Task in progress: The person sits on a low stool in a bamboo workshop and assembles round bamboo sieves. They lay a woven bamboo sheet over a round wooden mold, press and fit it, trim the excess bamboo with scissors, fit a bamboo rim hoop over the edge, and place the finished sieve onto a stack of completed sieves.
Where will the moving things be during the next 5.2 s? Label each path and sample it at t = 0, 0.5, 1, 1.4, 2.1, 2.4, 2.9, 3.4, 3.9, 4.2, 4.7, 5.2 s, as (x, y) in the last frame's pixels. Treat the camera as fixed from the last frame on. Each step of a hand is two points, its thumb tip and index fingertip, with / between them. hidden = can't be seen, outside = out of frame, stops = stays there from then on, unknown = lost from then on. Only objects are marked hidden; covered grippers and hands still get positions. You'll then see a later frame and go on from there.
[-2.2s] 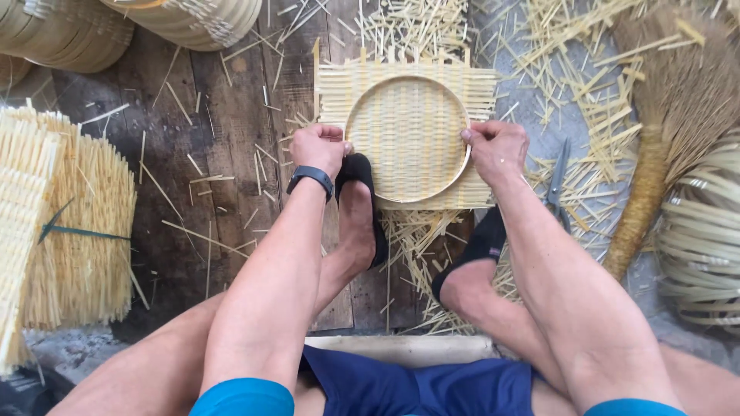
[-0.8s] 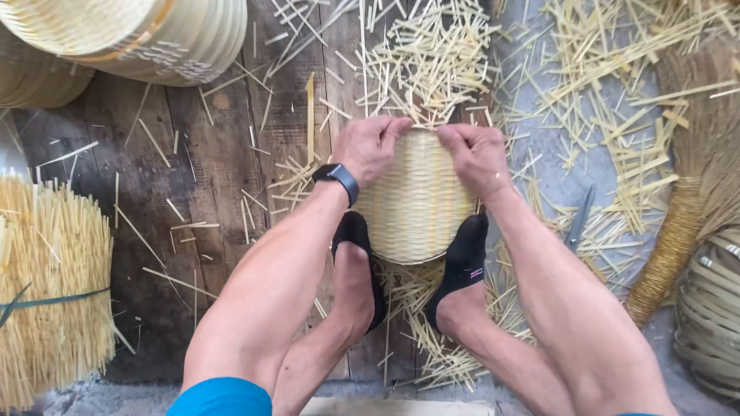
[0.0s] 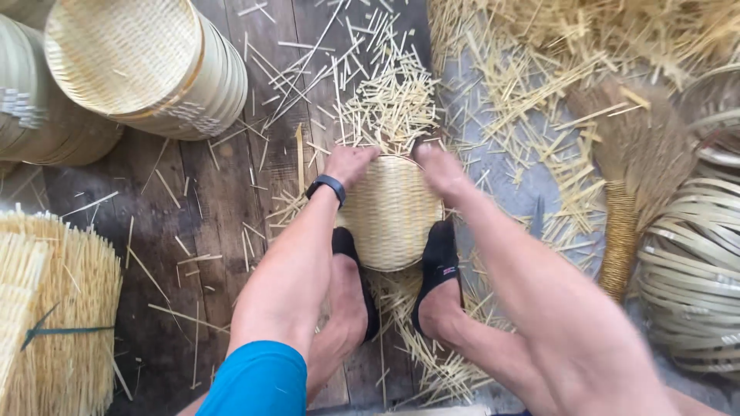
round woven bamboo sieve with rim hoop: (391, 213) (394, 195) (396, 187) (392, 190) (403, 197) (403, 202) (402, 200) stops
round wooden mold disc with handle: hidden (391, 202) (400, 181) (396, 180) (409, 189) (409, 195) (410, 193) (410, 189) (415, 191) (413, 193) stops
large metal scissors: (538, 229) (534, 254) (536, 255) (483, 208) (470, 177) (457, 173) (468, 177) (468, 177) (454, 171) (460, 174) (461, 169) (468, 172)
left hand: (376, 147)/(365, 163) (386, 244)/(387, 233) (422, 203)/(397, 159) (407, 218)/(401, 159) (402, 217)/(402, 159) (393, 224)/(409, 168) (388, 218)/(412, 180) (427, 227)/(412, 169) (417, 222)/(401, 164) (411, 221)/(395, 165) (398, 230)/(421, 179) (421, 233)/(420, 195)
right hand: (431, 138)/(433, 148) (531, 280)/(550, 275) (520, 285)/(525, 274) (481, 227)/(506, 207) (493, 184)/(507, 182) (476, 184)/(495, 177) (490, 182)/(504, 182) (483, 187)/(500, 178) (472, 187)/(492, 178) (484, 176)/(497, 179) (483, 173)/(497, 175) (490, 171)/(505, 176)

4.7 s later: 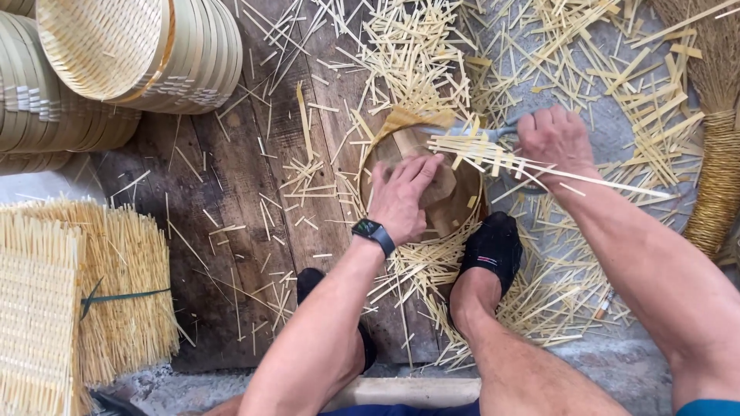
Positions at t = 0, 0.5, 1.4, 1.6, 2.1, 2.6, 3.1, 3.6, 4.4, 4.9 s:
round woven bamboo sieve with rim hoop: (420, 183) (418, 183) (409, 182) (413, 187) (419, 185) (419, 185) (439, 187) (437, 182) (419, 183) (414, 176)
round wooden mold disc with handle: (420, 183) (418, 183) (409, 182) (413, 187) (418, 186) (418, 186) (438, 189) (435, 184) (419, 183) (414, 175)
large metal scissors: (495, 136) (502, 141) (501, 133) (491, 139) (536, 78) (625, 257) (558, 122) stops
left hand: (416, 213)/(439, 158) (441, 217)/(440, 174) (433, 225)/(430, 193) (428, 217)/(433, 188) (429, 219)/(436, 193) (398, 136)/(384, 121) (444, 129)/(434, 124) (394, 131)/(388, 135) (384, 212)/(389, 211) (401, 217)/(390, 207)
right hand: (525, 138)/(544, 140) (535, 136)/(555, 141) (534, 144)/(553, 145) (520, 150)/(545, 139) (546, 125)/(573, 126) (621, 266)/(631, 259) (512, 179)/(526, 165) (489, 188)/(497, 183) (468, 203)/(467, 204) (454, 209)/(451, 213)

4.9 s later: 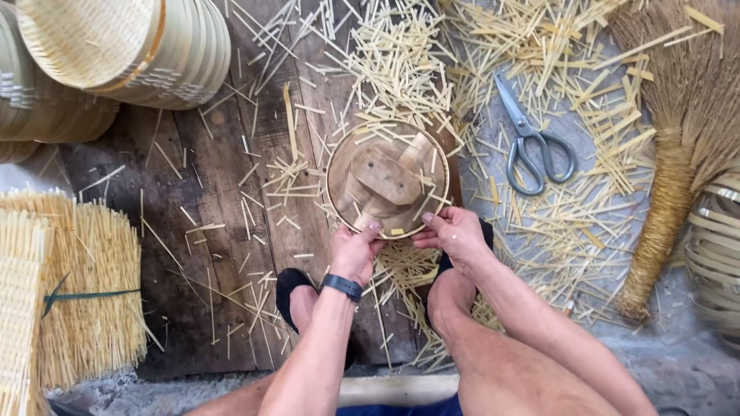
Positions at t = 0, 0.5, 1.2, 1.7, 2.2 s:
round woven bamboo sieve with rim hoop: (387, 180) (396, 190) (352, 192) (352, 184) (326, 155)
round wooden mold disc with handle: (387, 179) (404, 199) (499, 189) (489, 189) (474, 191)
left hand: (375, 221)/(365, 212) (364, 203)/(369, 179) (299, 167)/(300, 163) (309, 197)/(303, 189) (384, 191)/(382, 169)
right hand: (425, 213)/(422, 217) (398, 211)/(432, 183) (534, 194)/(497, 172) (522, 194)/(497, 176) (509, 195)/(484, 175)

